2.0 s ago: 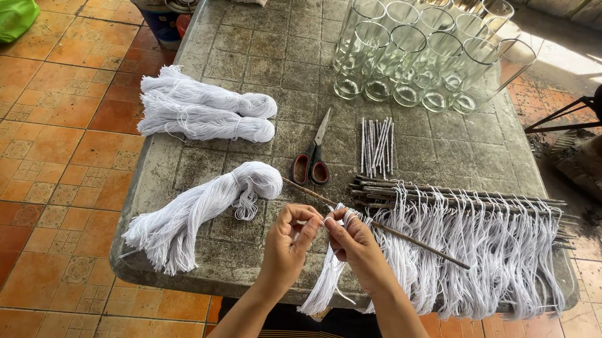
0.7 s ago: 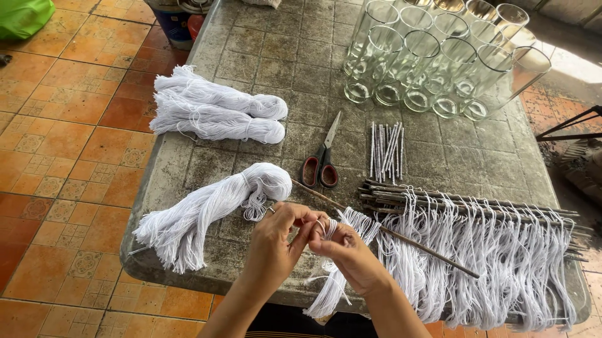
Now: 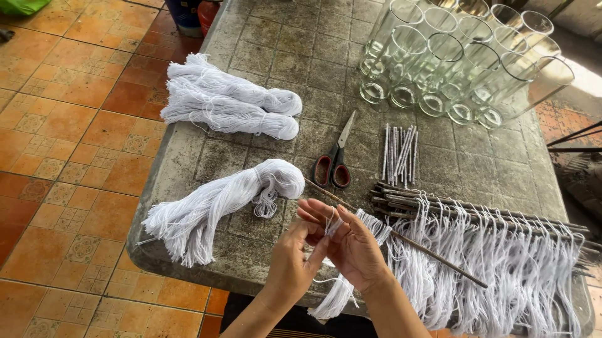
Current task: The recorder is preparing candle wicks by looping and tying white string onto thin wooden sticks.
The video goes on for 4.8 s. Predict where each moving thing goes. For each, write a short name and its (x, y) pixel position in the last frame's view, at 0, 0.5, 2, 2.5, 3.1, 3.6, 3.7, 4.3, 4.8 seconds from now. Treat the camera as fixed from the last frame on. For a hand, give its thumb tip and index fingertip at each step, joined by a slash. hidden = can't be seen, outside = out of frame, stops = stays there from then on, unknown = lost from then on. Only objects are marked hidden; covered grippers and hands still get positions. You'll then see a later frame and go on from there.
small bunch of white wick strings: (332, 225) (340, 202) (427, 226) (340, 231) (328, 229) (317, 230) (325, 230) (436, 217) (367, 223)
left hand: (330, 243)/(325, 236) (286, 241)/(283, 235) (299, 225)/(310, 209) (301, 232)/(298, 228) (273, 230)/(268, 229) (288, 233)/(281, 234) (304, 233)/(297, 232) (290, 214)/(295, 213) (320, 247)/(321, 250)
right hand: (344, 209)/(312, 202) (318, 196)/(317, 192) (414, 208)/(418, 196) (324, 238)/(327, 226) (315, 241)/(319, 238) (302, 241)/(303, 232) (302, 241)/(302, 230) (420, 206)/(422, 205) (334, 229)/(335, 221)

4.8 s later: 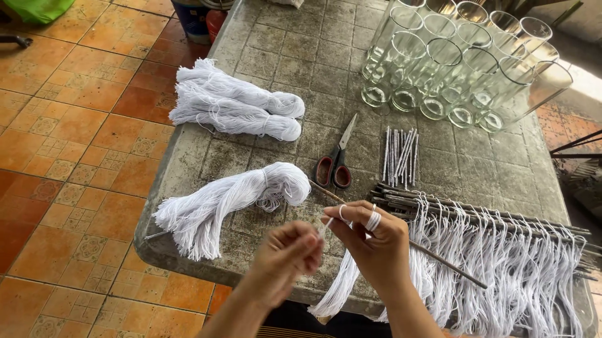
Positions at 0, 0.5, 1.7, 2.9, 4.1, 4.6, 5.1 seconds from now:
small bunch of white wick strings: (362, 220) (361, 236) (350, 225) (351, 225) (334, 242) (342, 232) (347, 234)
left hand: (317, 243)/(319, 246) (334, 246)/(333, 236) (340, 235)/(335, 231) (318, 240)/(320, 221) (323, 224)/(321, 209) (332, 243)/(328, 239) (312, 279)/(309, 292)
right hand: (330, 225)/(331, 218) (341, 247)/(342, 241) (349, 225)/(342, 227) (329, 236)/(329, 234) (339, 228)/(328, 236) (356, 215)/(328, 207) (355, 204)/(337, 199)

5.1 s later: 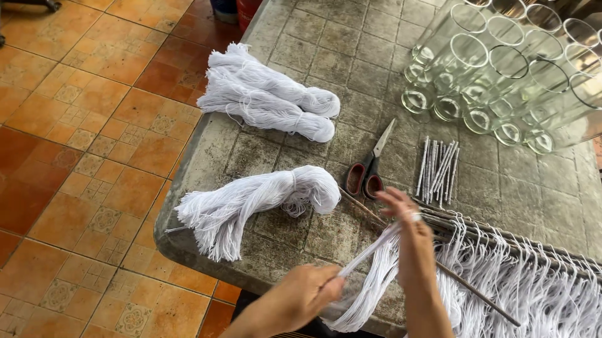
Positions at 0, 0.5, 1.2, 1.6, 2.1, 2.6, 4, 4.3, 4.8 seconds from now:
small bunch of white wick strings: (381, 242) (336, 204) (411, 236) (463, 239) (332, 235) (343, 237) (390, 240) (419, 233) (438, 227)
left hand: (338, 283)/(333, 295) (300, 202)/(305, 192) (365, 230)/(379, 212) (306, 235)/(310, 220) (292, 239)/(286, 236) (320, 232)/(316, 227) (380, 239)/(380, 232) (365, 260)/(361, 231) (316, 211)/(310, 212)
right hand: (394, 212)/(373, 204) (314, 213)/(324, 201) (385, 249)/(384, 243) (436, 240)/(441, 230) (315, 255)/(317, 242) (318, 244)/(316, 238) (362, 247)/(360, 241) (389, 233)/(388, 231) (405, 226)/(410, 215)

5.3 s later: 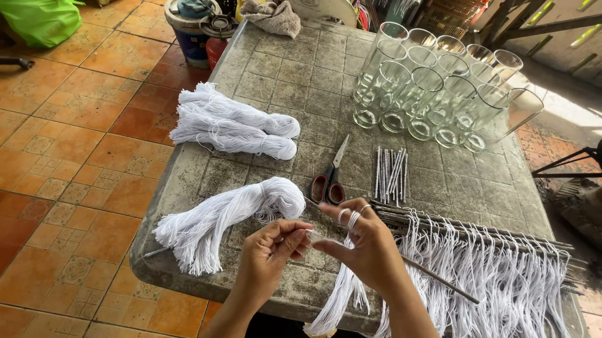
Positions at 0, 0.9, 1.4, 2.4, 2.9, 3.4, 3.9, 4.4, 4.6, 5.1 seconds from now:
small bunch of white wick strings: (348, 221) (339, 224) (341, 249) (358, 235) (365, 237) (364, 235) (338, 241) (343, 239) (338, 241) (343, 248)
left hand: (302, 239)/(309, 233) (304, 245)/(296, 229) (318, 257)/(324, 253) (337, 245)/(330, 242) (332, 243)/(328, 237) (334, 246)/(332, 242) (325, 242)/(318, 241) (309, 232)/(309, 225) (314, 238)/(312, 228) (309, 237)/(310, 230)
right hand: (322, 237)/(321, 218) (318, 232)/(315, 221) (321, 258)/(319, 250) (340, 245)/(344, 236) (346, 247)/(350, 235) (338, 245)/(343, 223) (339, 239)/(327, 240) (336, 246)/(328, 249) (331, 252)/(328, 246) (332, 258)/(326, 249)

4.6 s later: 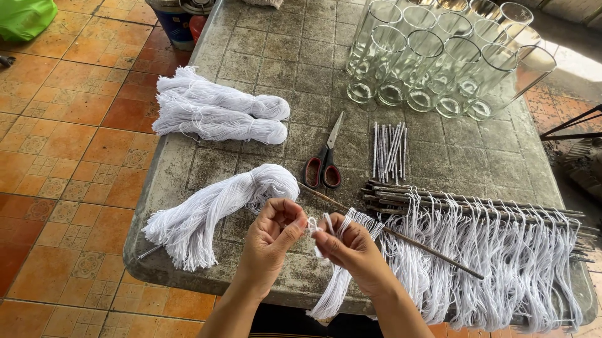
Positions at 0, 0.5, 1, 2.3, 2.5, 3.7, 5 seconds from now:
small bunch of white wick strings: (329, 228) (335, 234) (337, 238) (337, 240) (335, 237) (308, 221) (405, 305)
left hand: (303, 227)/(301, 216) (297, 226)/(298, 219) (279, 224)/(284, 212) (289, 234)/(286, 224) (293, 225)/(295, 209) (275, 226)/(273, 220) (359, 242)/(363, 236)
right hand: (323, 239)/(320, 232) (324, 246)/(318, 236) (324, 246)/(319, 239) (321, 247)/(316, 238) (324, 243)/(314, 238) (284, 234)/(287, 208) outside

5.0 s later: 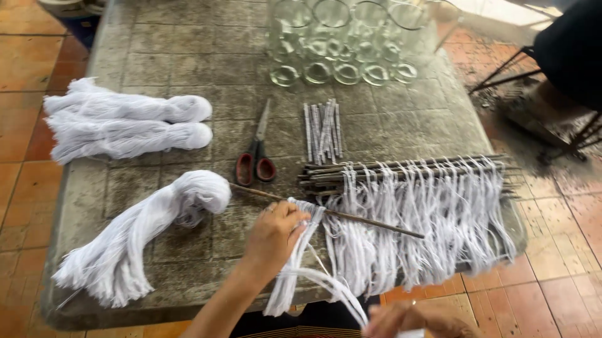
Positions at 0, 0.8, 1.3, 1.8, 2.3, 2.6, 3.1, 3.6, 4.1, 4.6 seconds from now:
thin wooden stick with white string loops: (327, 211) (324, 210) (320, 206) (306, 214) (304, 211) (288, 211) (287, 214) (290, 216) (298, 209) (273, 212)
small bunch of white wick strings: (343, 293) (468, 248) (466, 237) (446, 236) (433, 230) (427, 227) (422, 226) (431, 229) (393, 223) (400, 228)
left hand: (303, 233)/(307, 226) (290, 209)/(301, 194) (300, 209)/(308, 195) (290, 219)/(294, 207) (281, 217)/(284, 201) (269, 217)/(273, 202) (274, 220)/(276, 207) (276, 224)/(277, 212) (281, 217)/(279, 205) (258, 219)/(258, 209)
right hand: (394, 330)/(383, 328) (492, 253)/(474, 242) (461, 242)/(463, 233) (468, 235)/(447, 223) (455, 235)/(438, 251) (456, 230)/(436, 214) (425, 224)/(418, 224) (422, 235)/(422, 227) (416, 234)/(402, 216) (437, 224)/(414, 205)

